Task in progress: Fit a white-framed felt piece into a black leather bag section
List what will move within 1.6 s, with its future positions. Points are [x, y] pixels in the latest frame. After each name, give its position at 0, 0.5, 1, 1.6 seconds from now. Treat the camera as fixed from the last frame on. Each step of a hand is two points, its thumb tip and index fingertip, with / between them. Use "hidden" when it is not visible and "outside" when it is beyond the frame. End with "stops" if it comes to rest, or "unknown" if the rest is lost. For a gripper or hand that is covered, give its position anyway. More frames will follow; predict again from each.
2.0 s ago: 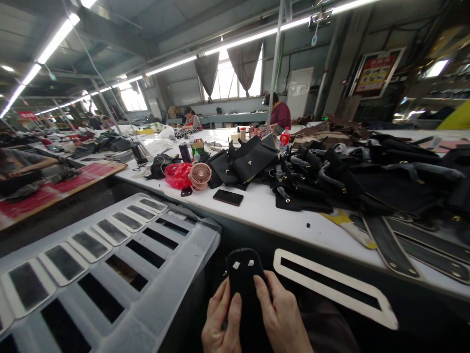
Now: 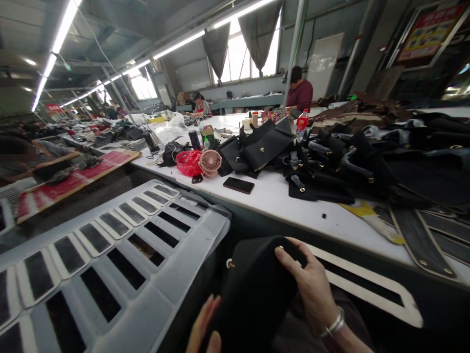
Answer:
black leather bag section: [253, 294] [263, 294] [243, 276] [254, 285]
right hand: [276, 249]/[280, 241] [264, 260]/[271, 246] [250, 272]/[251, 264] [263, 275]/[260, 275]

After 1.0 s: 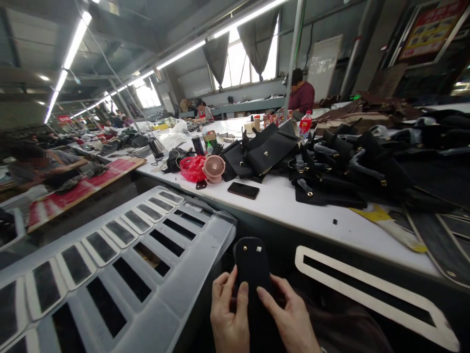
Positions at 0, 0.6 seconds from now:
black leather bag section: [253, 289] [266, 301]
left hand: [243, 285]/[235, 268] [252, 293]/[251, 287]
right hand: [260, 286]/[260, 275] [275, 290]/[271, 289]

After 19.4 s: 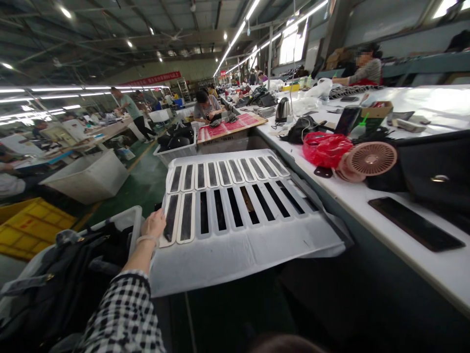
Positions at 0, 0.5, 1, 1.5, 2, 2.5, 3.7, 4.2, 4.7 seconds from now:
white-framed felt piece: [170, 218] [170, 218] [170, 218] [170, 218] [170, 218] [170, 218] [166, 227] [168, 232] [168, 233]
left hand: [167, 215]/[163, 213] [171, 207]/[164, 210] [167, 208]/[164, 206] [164, 205]/[161, 208] [163, 203]/[159, 206] [183, 192]/[182, 190] [167, 184]/[165, 195] [155, 220]/[146, 218] [148, 273]/[142, 275]

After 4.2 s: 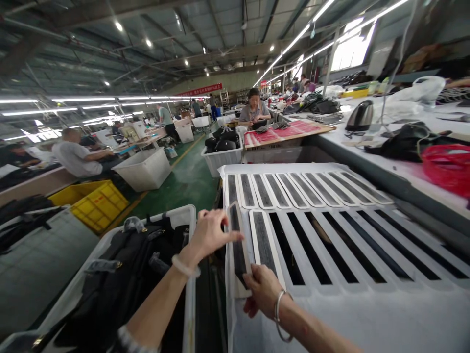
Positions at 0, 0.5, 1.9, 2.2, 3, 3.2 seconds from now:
white-framed felt piece: [238, 247] [239, 249] [242, 250] [244, 257] [242, 253] [242, 251]
left hand: [244, 234]/[228, 228] [228, 304]/[223, 306] [221, 244]/[215, 255] [211, 251]/[204, 258] [232, 252]/[224, 257] [230, 252]/[222, 255]
right hand: [246, 275]/[242, 280] [247, 275]/[245, 283] [254, 274]/[253, 275] [251, 283]/[252, 287] [256, 279]/[258, 280] [257, 276]/[259, 277]

